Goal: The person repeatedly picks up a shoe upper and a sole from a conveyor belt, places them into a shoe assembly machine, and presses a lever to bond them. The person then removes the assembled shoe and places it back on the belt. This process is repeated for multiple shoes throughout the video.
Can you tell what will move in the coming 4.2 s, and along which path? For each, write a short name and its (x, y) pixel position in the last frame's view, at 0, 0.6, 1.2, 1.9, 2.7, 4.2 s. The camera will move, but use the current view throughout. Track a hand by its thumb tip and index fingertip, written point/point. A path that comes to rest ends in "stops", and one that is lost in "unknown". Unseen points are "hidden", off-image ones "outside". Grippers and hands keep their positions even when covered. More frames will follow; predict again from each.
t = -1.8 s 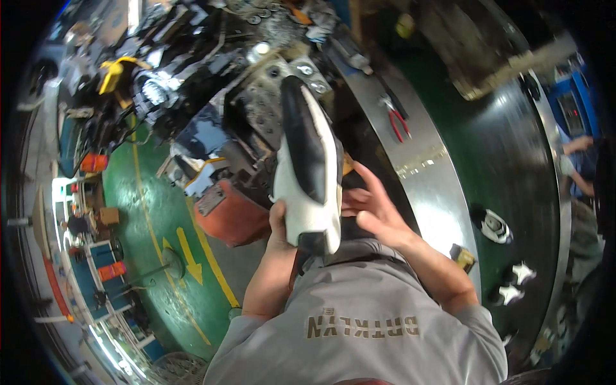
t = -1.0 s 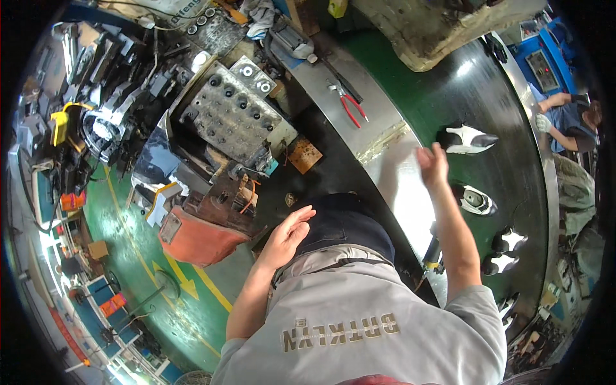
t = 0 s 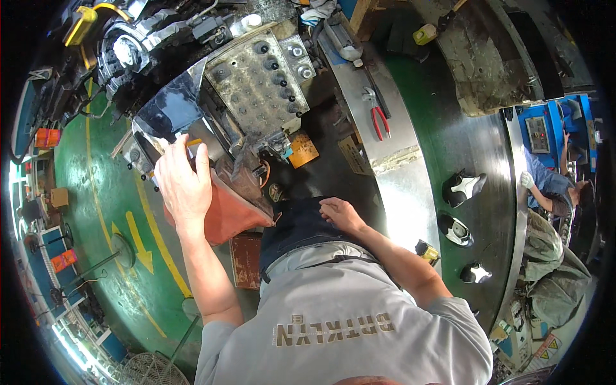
left hand: (202, 147)/(186, 137) (200, 148)/(185, 137) (195, 149)/(181, 138) (185, 145)/(173, 134) (188, 146)/(177, 134) (190, 153)/(180, 141)
right hand: (323, 207)/(321, 205) (316, 221)/(316, 215) (323, 223)/(322, 215) (318, 220)/(319, 220) (324, 222)/(322, 219) (330, 235)/(329, 232)

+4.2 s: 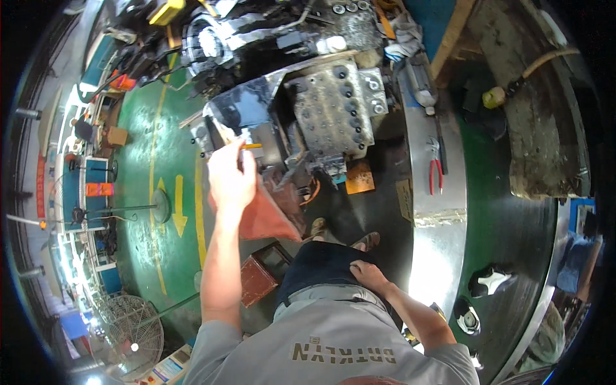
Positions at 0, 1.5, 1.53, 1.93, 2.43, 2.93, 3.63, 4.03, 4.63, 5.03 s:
left hand: (247, 154)/(241, 141) (277, 166)/(253, 138) (277, 166)/(254, 138) (271, 162)/(247, 137) (265, 160)/(244, 136) (265, 159)/(245, 137) (261, 153)/(245, 136) (256, 145)/(248, 134) stops
right hand: (352, 268)/(353, 265) (345, 259)/(347, 256) (346, 258)/(348, 256) (347, 255)/(347, 252) (354, 267)/(352, 262) (362, 265)/(362, 261) (358, 259)/(360, 257) (358, 258)/(362, 255) (354, 258)/(356, 255) (354, 262)/(354, 259)

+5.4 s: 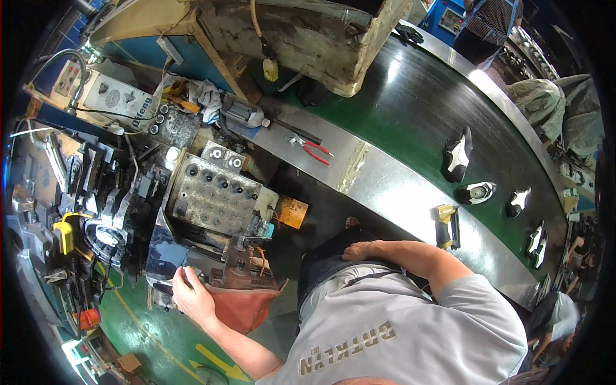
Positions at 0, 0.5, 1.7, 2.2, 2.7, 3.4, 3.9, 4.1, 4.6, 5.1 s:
right hand: (345, 261)/(345, 260) (345, 262)/(346, 258) (345, 259)/(346, 257) (329, 237)/(327, 232) (473, 312)/(515, 297) (448, 365)/(491, 383) (320, 245)/(314, 223) (349, 257)/(349, 247) (349, 259)/(349, 255) (350, 258)/(351, 255)

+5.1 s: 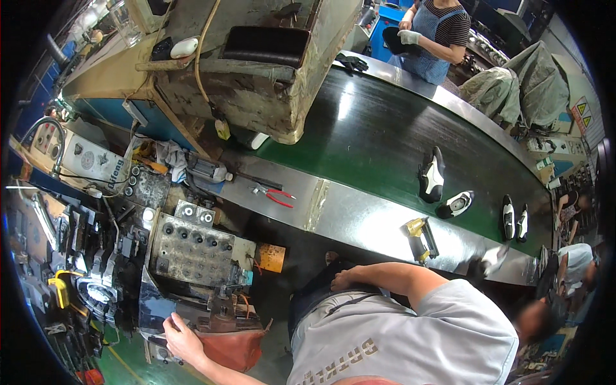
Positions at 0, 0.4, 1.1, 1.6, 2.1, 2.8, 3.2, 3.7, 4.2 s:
left hand: (172, 315)/(172, 320) (173, 316)/(172, 320) (173, 315)/(173, 320) (174, 315)/(174, 320) (177, 316)/(175, 319) (178, 315)/(176, 319) (177, 316)/(175, 318) (145, 264)/(146, 263) outside/(150, 2)
right hand: (332, 290)/(333, 288) (331, 289)/(332, 287) (331, 289)/(333, 285) (333, 289)/(335, 285) (335, 288)/(336, 285) (336, 285)/(336, 281) (337, 286)/(334, 282) (339, 265)/(336, 260) (339, 238)/(337, 238)

